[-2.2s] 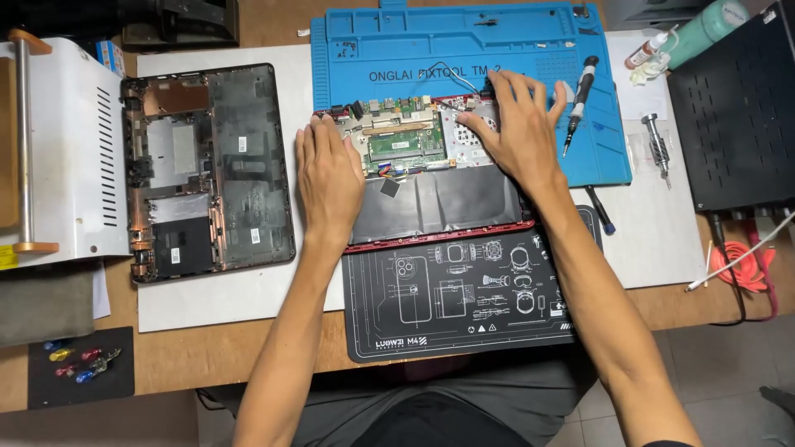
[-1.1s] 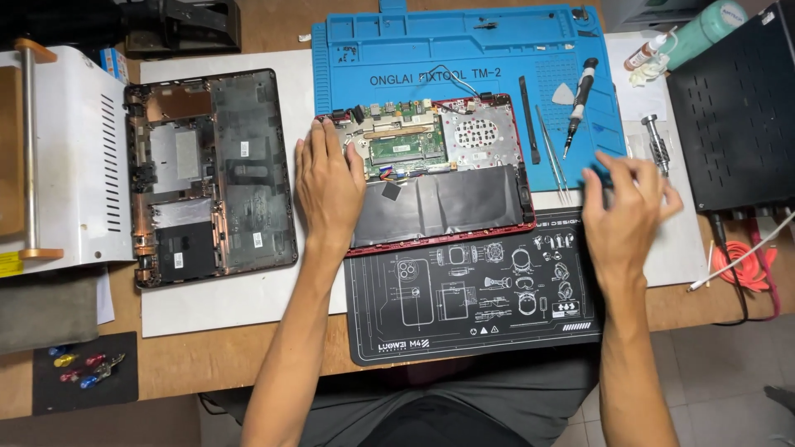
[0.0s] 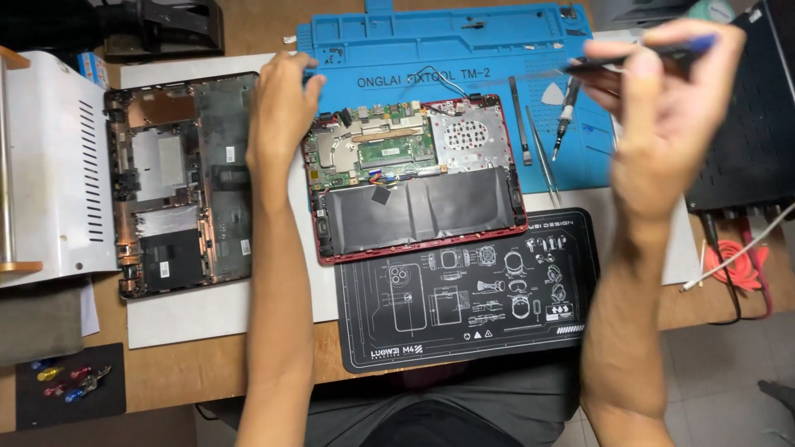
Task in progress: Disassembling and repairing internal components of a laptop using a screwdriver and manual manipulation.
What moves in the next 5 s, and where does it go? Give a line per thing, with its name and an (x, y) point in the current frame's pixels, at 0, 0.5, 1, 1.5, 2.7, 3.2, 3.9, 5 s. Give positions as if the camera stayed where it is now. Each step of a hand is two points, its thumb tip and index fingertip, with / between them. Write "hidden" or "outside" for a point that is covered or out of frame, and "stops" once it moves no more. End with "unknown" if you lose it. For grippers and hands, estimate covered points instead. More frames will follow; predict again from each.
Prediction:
black screwdriver with blue cap: (621, 60) (377, 20) (387, 20) (395, 12) outside outside outside (326, 8)
left hand: (321, 79)/(315, 64) (325, 79)/(326, 63) (333, 85)/(330, 65) (335, 78)/(324, 50) (358, 63)/(357, 64) (354, 67)/(354, 68) (349, 70)/(355, 74) (317, 49)/(320, 26)
right hand: (643, 49)/(657, 46) (388, 22)/(394, 9) (400, 19)/(411, 6) (413, 8)/outside outside outside outside outside

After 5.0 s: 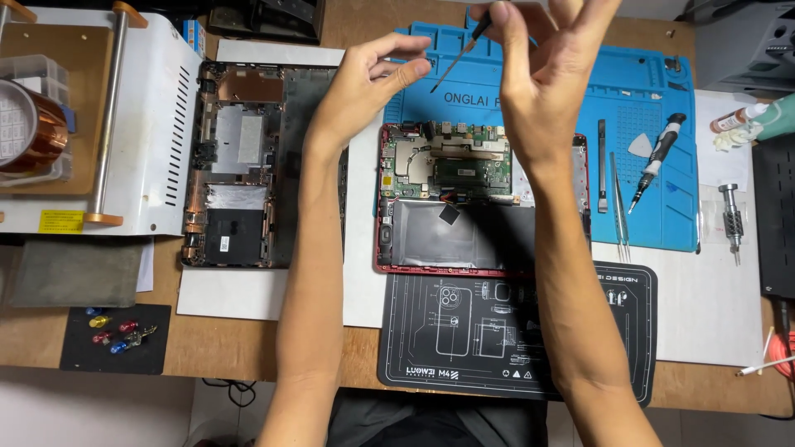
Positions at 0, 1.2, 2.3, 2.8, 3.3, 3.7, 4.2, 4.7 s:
black screwdriver with blue cap: (475, 35) (424, 70) (429, 78) (432, 77) (432, 65) (514, 36) (489, 47) (492, 48)
left hand: (429, 65)/(432, 40) (408, 53)/(415, 36) (409, 57)/(419, 44) (412, 59)/(424, 47) (415, 62)/(425, 53) (401, 93)/(419, 75) (408, 90)/(419, 65) (402, 95)/(420, 64)
right hand: (501, 3)/outside (426, 66)/(445, 27) (416, 71)/(445, 39) (418, 71)/(447, 43) (423, 63)/(447, 18) (525, 23)/(537, 11) (499, 40)/(507, 31) (500, 43)/(510, 31)

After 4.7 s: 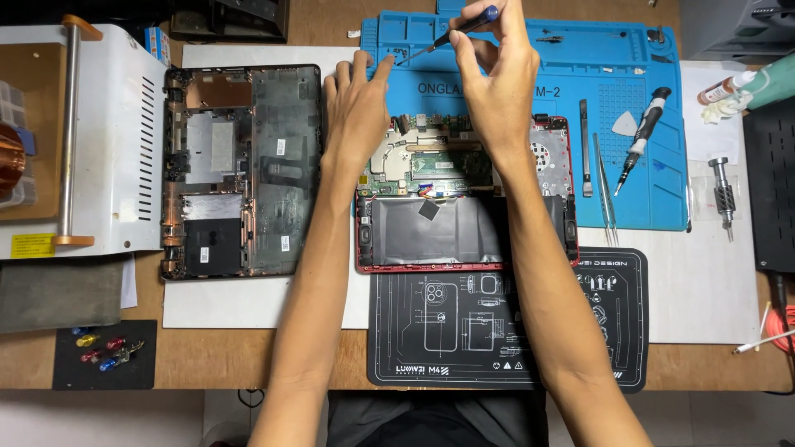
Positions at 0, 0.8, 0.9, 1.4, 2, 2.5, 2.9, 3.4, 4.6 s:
black screwdriver with blue cap: (448, 37) (456, 25) (454, 26) (458, 25) (474, 24) (474, 26) (479, 21) (453, 35) (361, 74)
left hand: (373, 90)/(389, 57) (394, 80)/(383, 52) (396, 76)/(386, 58) (392, 64)/(384, 74) (401, 69)/(394, 76) (403, 72)/(398, 79) (413, 79)/(401, 79) (365, 67)/(360, 69) (338, 63)/(337, 61)
right hand: (457, 31)/(464, 19) (474, 12)/outside (474, 9)/outside (479, 5)/outside outside outside outside outside (363, 73)/(374, 25)

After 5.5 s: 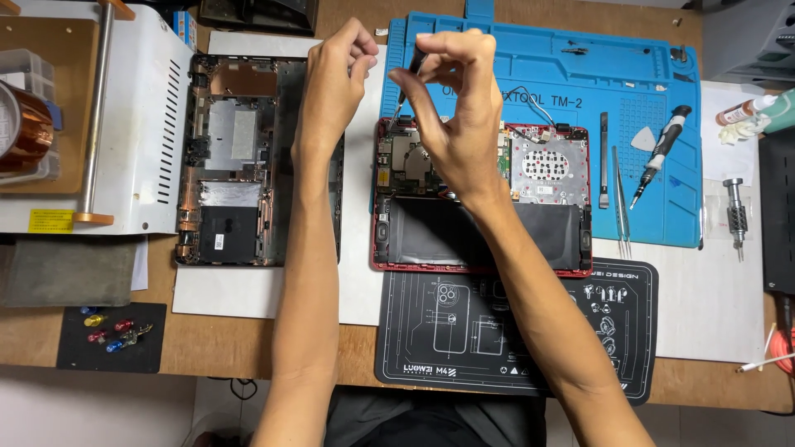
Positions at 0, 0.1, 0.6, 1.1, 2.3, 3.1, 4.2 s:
black screwdriver with blue cap: (407, 77) (406, 70) (406, 71) (406, 73) (509, 13) (572, 23) (650, 85)
left hand: (372, 57)/(371, 57) (369, 58)/(371, 57) (367, 55)/(374, 53) (368, 50)/(373, 49) (413, 46)/(405, 32) (463, 61)/(457, 25) (462, 62)/(459, 49)
right hand: (396, 72)/(425, 42) (403, 67)/(420, 32) (412, 65)/(424, 27) (410, 67)/(424, 32) outside outside (662, 57)/(702, 54)

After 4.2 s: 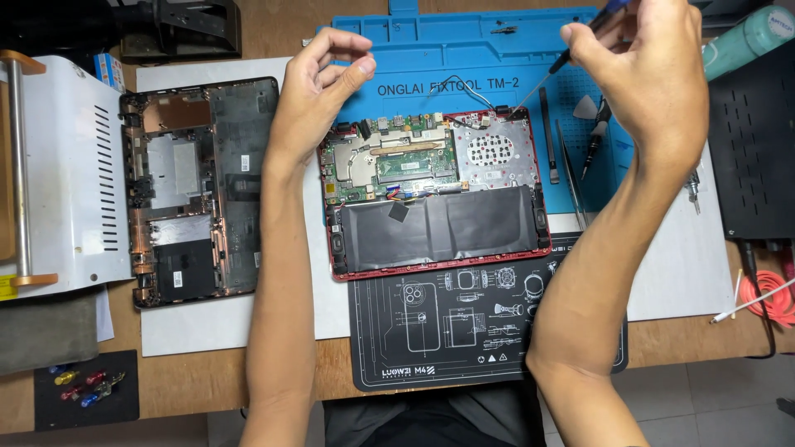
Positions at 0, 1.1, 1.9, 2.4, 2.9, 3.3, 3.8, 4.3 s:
left hand: (372, 64)/(370, 51) (357, 55)/(358, 44) (352, 55)/(353, 44) (353, 55)/(353, 46) (351, 54)/(353, 45) (350, 55)/(352, 46) (353, 54)/(353, 45) (386, 63)/(388, 55)
right hand: (571, 28)/(606, 19) (598, 40)/(583, 21) (570, 37)/(598, 16) (558, 40)/(580, 46) (553, 39)/(595, 50) (556, 28)/(564, 31) (545, 48)/(575, 38) outside/(590, 10)

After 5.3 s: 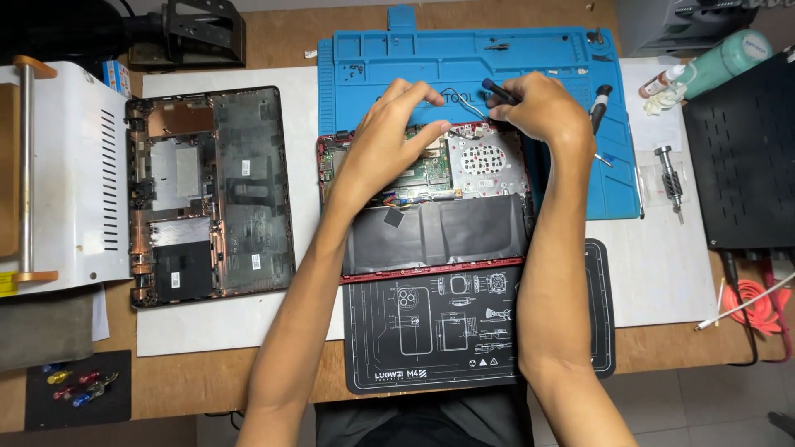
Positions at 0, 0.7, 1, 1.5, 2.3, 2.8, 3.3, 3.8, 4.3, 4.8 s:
open red laptop: (425, 201) (425, 201) (429, 203) (421, 195) (411, 232) (439, 203) (436, 172) stops
black screwdriver with blue cap: (509, 97) (521, 94) (524, 96) (542, 99) (540, 257) (486, 305) (462, 276) (460, 304) (476, 312) (401, 268)
left hand: (446, 125)/(440, 110) (425, 312)/(429, 278) (435, 302)/(427, 276) (412, 249)/(362, 248) (349, 186)/(362, 172) (445, 125)/(425, 125) (467, 104)/(460, 91) (448, 106)/(451, 91) (361, 270)/(369, 254) (364, 277)/(372, 253)
right hand: (495, 110)/(491, 112) (503, 108)/(513, 118) (501, 106)/(515, 120) (517, 103)/(518, 121) (503, 239)/(496, 246) (456, 292)/(437, 289) (438, 258)/(417, 245) (445, 264)/(438, 253) (462, 278)/(455, 239) (390, 279)/(393, 260)

